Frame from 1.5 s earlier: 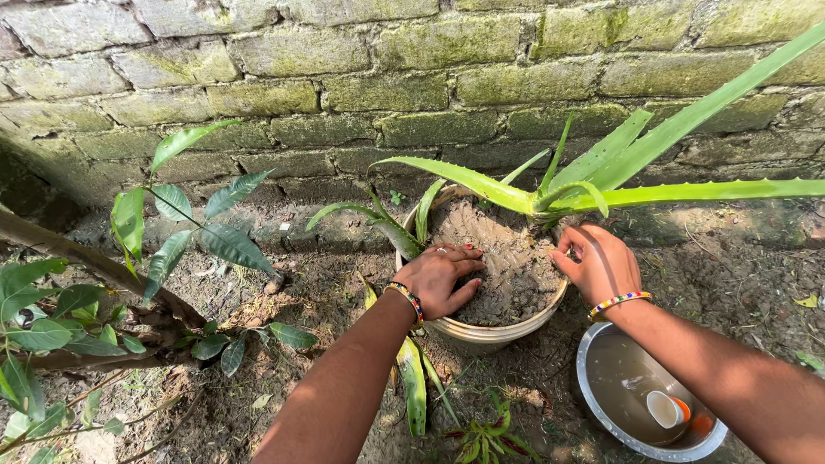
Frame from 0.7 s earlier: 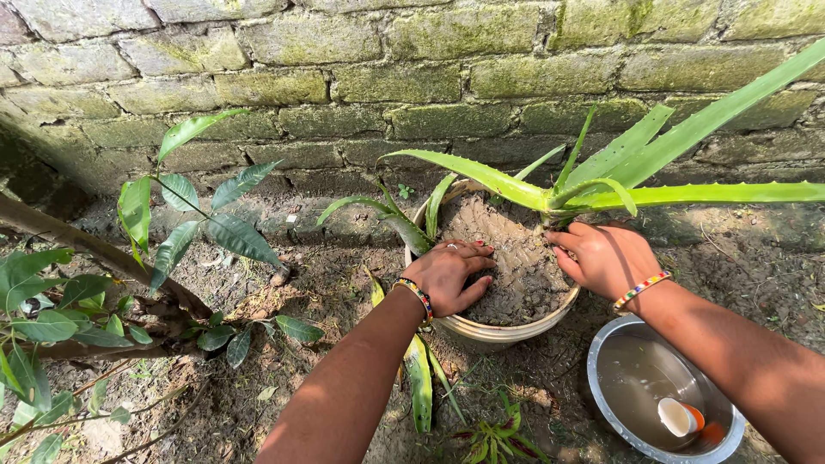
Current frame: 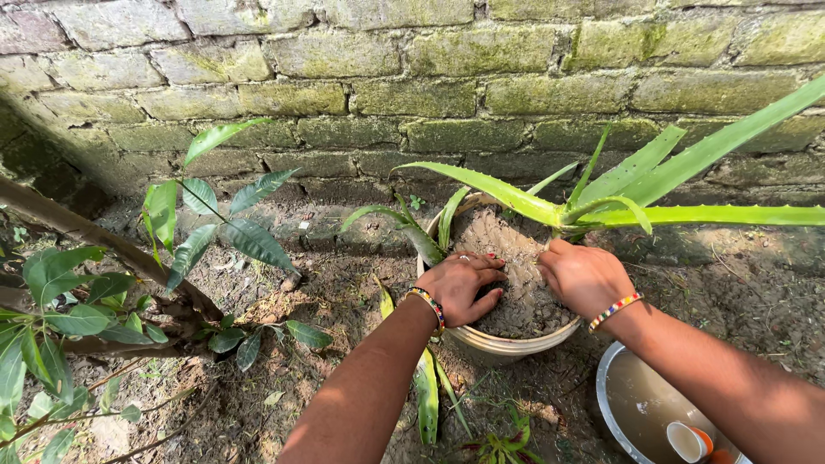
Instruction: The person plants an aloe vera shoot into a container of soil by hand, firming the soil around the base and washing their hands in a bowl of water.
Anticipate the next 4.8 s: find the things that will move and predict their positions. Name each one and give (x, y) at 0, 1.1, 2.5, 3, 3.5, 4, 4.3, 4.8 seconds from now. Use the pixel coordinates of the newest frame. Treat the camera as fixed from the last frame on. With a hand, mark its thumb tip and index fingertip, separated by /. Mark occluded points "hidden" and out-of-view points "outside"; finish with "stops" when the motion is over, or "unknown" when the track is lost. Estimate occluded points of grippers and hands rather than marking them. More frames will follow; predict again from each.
left hand: (497, 296)/(501, 276) (495, 298)/(499, 279) (497, 296)/(500, 277) (498, 295)/(502, 277) (498, 297)/(503, 277) (488, 200)/(495, 173) (393, 123)/(408, 133) (468, 197)/(469, 202)
right hand: (541, 270)/(548, 268) (496, 212)/(490, 191) (486, 216)/(507, 178) (490, 225)/(496, 221) (501, 243)/(515, 245) (494, 231)/(497, 227) (495, 199)/(498, 199) (493, 196)/(500, 175)

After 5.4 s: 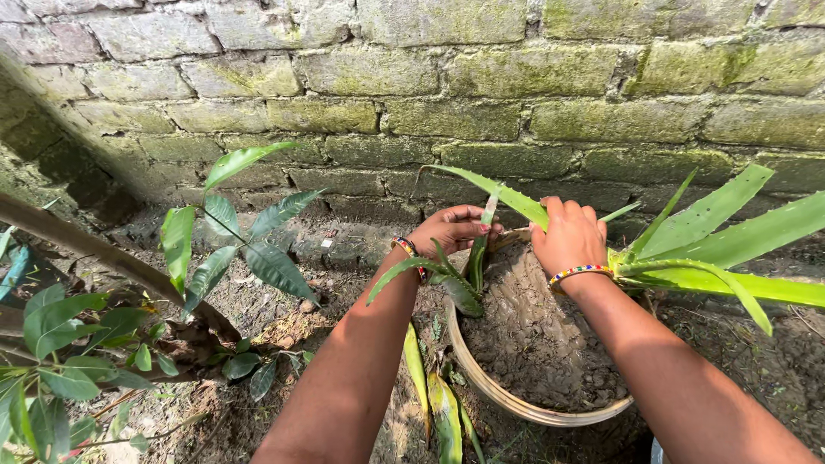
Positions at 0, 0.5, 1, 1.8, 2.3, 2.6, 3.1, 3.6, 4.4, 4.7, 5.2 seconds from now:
left hand: (483, 228)/(491, 218) (490, 234)/(500, 222) (495, 239)/(505, 225) (495, 239)/(505, 225) (481, 222)/(488, 216) (463, 213)/(464, 225) (437, 256)/(429, 222) (444, 301)/(447, 292) (461, 320)/(446, 302) (472, 328)/(444, 306) (472, 320)/(446, 308)
right hand: (534, 228)/(546, 205) (496, 221)/(512, 219) (520, 204)/(519, 218) (512, 199)/(518, 198) (553, 174)/(532, 199) (521, 249)/(529, 268) (507, 290)/(522, 288) (463, 318)/(474, 308) (502, 227)/(493, 244) (514, 324)/(516, 324) (493, 363)/(512, 347)

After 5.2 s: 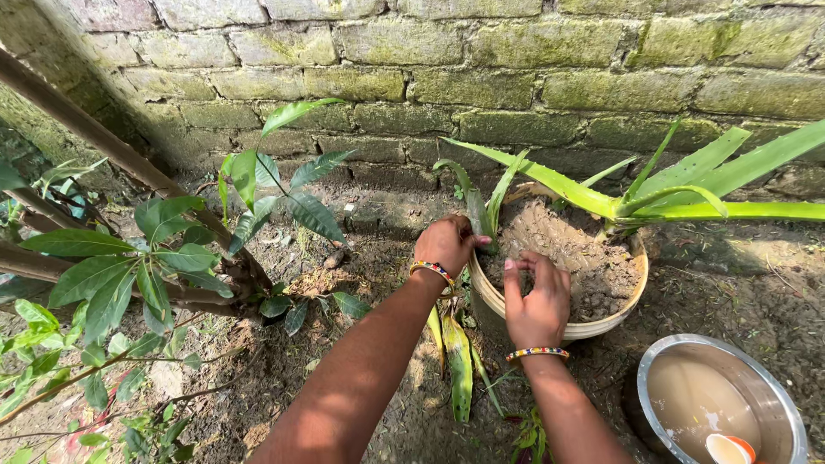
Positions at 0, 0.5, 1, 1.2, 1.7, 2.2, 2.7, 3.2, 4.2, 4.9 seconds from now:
left hand: (490, 241)/(467, 235) (474, 210)/(461, 227) (551, 278)/(531, 279) (606, 285)/(591, 283) (650, 346)/(661, 343) (633, 299)/(629, 296) (494, 231)/(470, 233) (483, 235)/(464, 216) (483, 224)/(455, 220) (481, 197)/(456, 212)
right hand: (509, 265)/(524, 256) (559, 256)/(546, 256) (681, 375)/(675, 385) (669, 375)/(663, 375) (665, 315)/(651, 327) (684, 325)/(686, 325) (518, 280)/(526, 254) (522, 254)/(541, 243) (518, 261)/(537, 253) (519, 260)/(536, 254)

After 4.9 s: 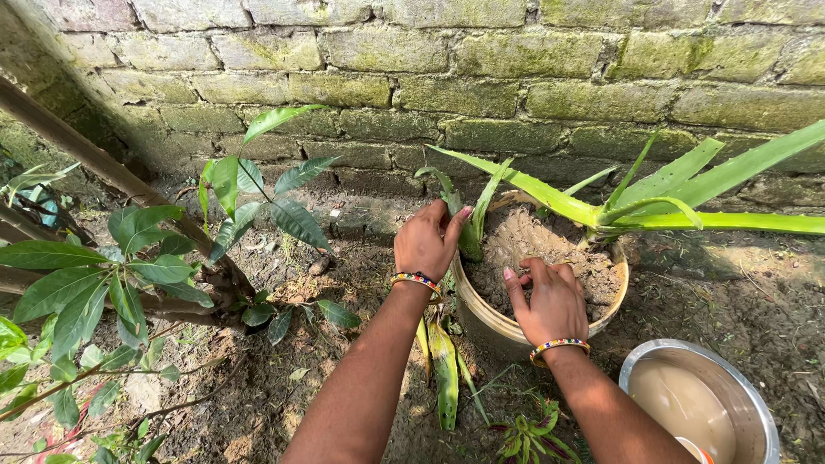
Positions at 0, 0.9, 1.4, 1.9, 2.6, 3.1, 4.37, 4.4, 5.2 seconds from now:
left hand: (467, 211)/(441, 226) (446, 208)/(442, 218) (464, 214)/(446, 220) (473, 249)/(445, 248) (475, 263)/(443, 233) (474, 248)/(445, 225) (450, 240)/(448, 229) (451, 239)/(449, 229) (466, 245)/(449, 238)
right hand: (506, 275)/(523, 269) (510, 275)/(524, 271) (508, 273)/(524, 271) (509, 271)/(524, 269) (508, 272)/(524, 270) (509, 273)/(523, 272) (502, 258)/(496, 246) (500, 256)/(492, 245) (477, 243)/(459, 226)

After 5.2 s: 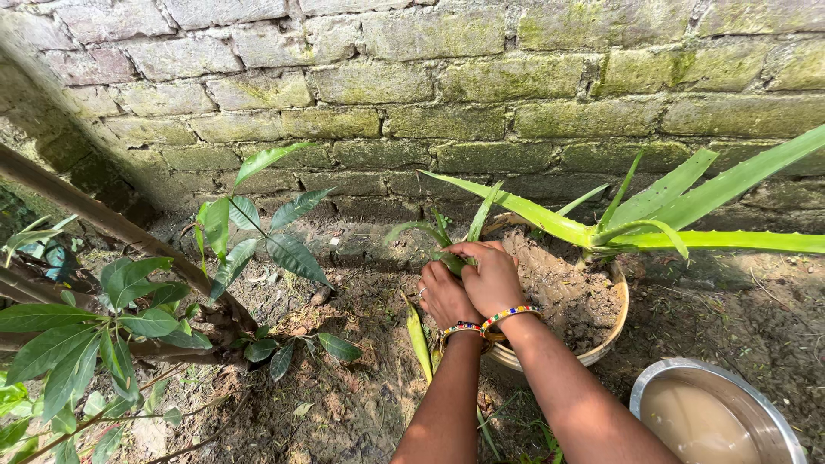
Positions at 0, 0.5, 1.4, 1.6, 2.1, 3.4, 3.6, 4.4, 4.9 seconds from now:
small aloe vera shoot: (452, 251) (456, 255) (461, 263) (463, 257) (462, 259) (476, 248) stops
left hand: (461, 270)/(443, 264) (452, 271)/(438, 252) (448, 271)/(434, 262) (449, 268)/(434, 255) (445, 268)/(430, 257) (470, 262)/(460, 266) (531, 269)/(521, 265) (526, 268)/(517, 266) (524, 268)/(513, 265)
right hand: (470, 269)/(451, 253) (500, 286)/(499, 275) (558, 311)/(568, 269) (561, 309)/(567, 268) (563, 307)/(574, 266) (668, 247)/(675, 221) (639, 254)/(632, 203) (680, 219)/(705, 197) (677, 180)/(676, 175)

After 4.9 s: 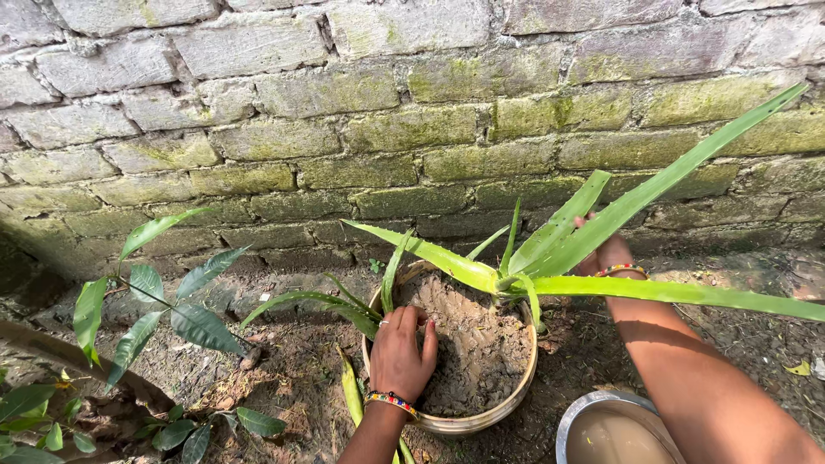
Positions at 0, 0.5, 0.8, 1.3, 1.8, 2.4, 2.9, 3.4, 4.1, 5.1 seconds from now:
right hand: (581, 217)/(582, 211) (629, 161)/(626, 157) (627, 151)/(631, 135) (621, 163)/(621, 144) (651, 147)/(639, 152) (630, 164)/(627, 158) (614, 184)/(632, 158) (569, 254)/(567, 244) (557, 313)/(552, 302) (543, 407)/(550, 396)

